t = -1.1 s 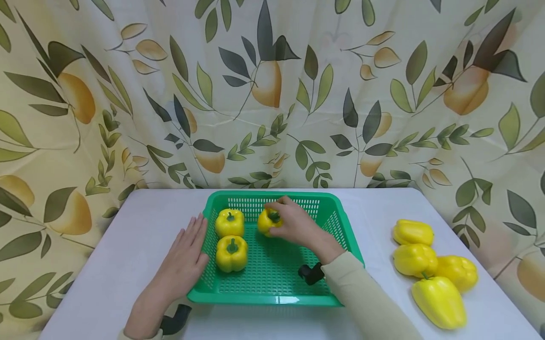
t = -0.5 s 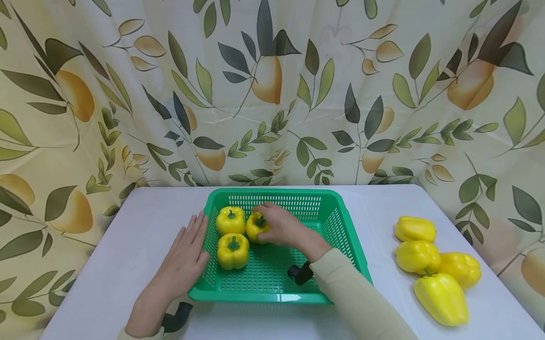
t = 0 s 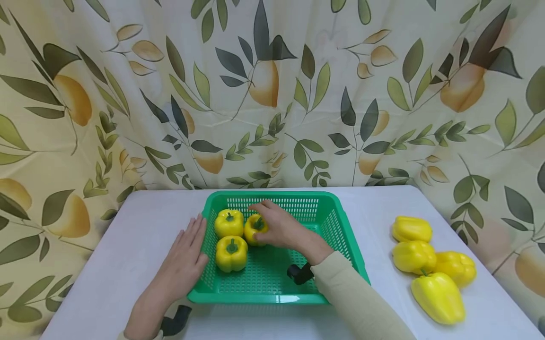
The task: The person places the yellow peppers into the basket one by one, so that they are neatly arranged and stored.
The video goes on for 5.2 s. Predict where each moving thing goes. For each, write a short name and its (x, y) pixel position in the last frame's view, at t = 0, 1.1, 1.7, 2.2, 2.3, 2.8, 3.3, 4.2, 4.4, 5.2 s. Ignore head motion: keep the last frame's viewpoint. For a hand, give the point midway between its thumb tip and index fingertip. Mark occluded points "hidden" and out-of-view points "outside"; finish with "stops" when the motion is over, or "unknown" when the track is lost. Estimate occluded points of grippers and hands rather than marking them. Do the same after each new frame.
right hand: (261, 221) (308, 210) (341, 208) (364, 212) (368, 211) (389, 216) (413, 218) (428, 223) (430, 225) (428, 229)

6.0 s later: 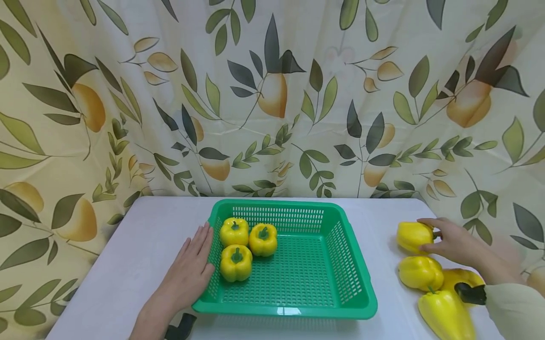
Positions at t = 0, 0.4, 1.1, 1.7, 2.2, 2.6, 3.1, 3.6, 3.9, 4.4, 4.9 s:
yellow bell pepper: (416, 237) (410, 230) (399, 228) (388, 225) (377, 224) (362, 227) (344, 231) (326, 235) (317, 241) (303, 250) (290, 259)
right hand: (426, 236) (419, 228) (409, 224) (401, 220) (384, 220) (370, 222) (353, 225) (334, 232) (324, 239) (307, 249) (294, 259)

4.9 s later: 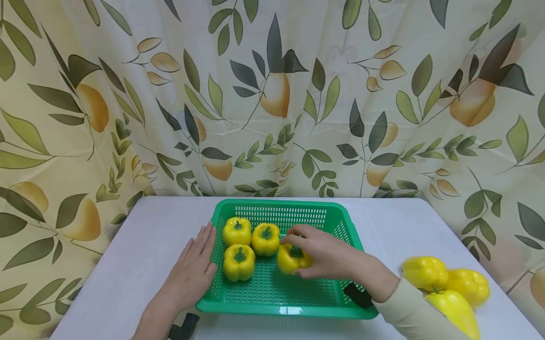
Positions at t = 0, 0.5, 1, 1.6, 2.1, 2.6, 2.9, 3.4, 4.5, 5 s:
yellow bell pepper: (294, 258) (279, 264) (276, 264) (277, 266) (276, 266) (275, 264) (274, 265) stops
right hand: (297, 258) (283, 265) (279, 264) (281, 267) (282, 265) (280, 264) (281, 265) (280, 267) (281, 254) (307, 244)

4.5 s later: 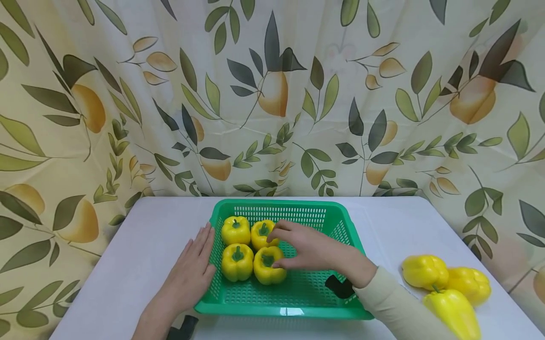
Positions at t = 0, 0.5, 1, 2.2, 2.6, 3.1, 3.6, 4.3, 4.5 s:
right hand: (280, 255) (306, 245) (335, 238) (388, 246) (402, 253) (420, 263) (426, 268) (420, 264) (418, 262)

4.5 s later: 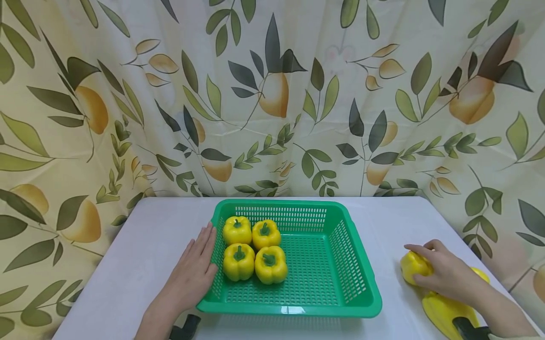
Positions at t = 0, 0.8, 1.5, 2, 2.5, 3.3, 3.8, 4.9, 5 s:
yellow bell pepper: (416, 267) (405, 264) (394, 263) (391, 261) (389, 259) (386, 257) (386, 245) (366, 219) (362, 218)
right hand: (418, 261) (406, 260) (405, 260) (404, 260) (398, 256) (393, 252) (396, 240) (381, 215) (378, 214)

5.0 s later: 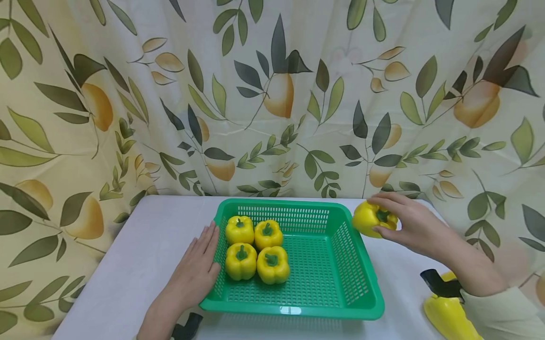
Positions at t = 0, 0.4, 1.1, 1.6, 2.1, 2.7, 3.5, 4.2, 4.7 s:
yellow bell pepper: (375, 219) (356, 219) (332, 224) (319, 227) (309, 231) (300, 234) stops
right hand: (381, 216) (363, 216) (337, 220) (324, 224) (314, 227) (305, 231) (302, 232) (301, 232) (304, 226)

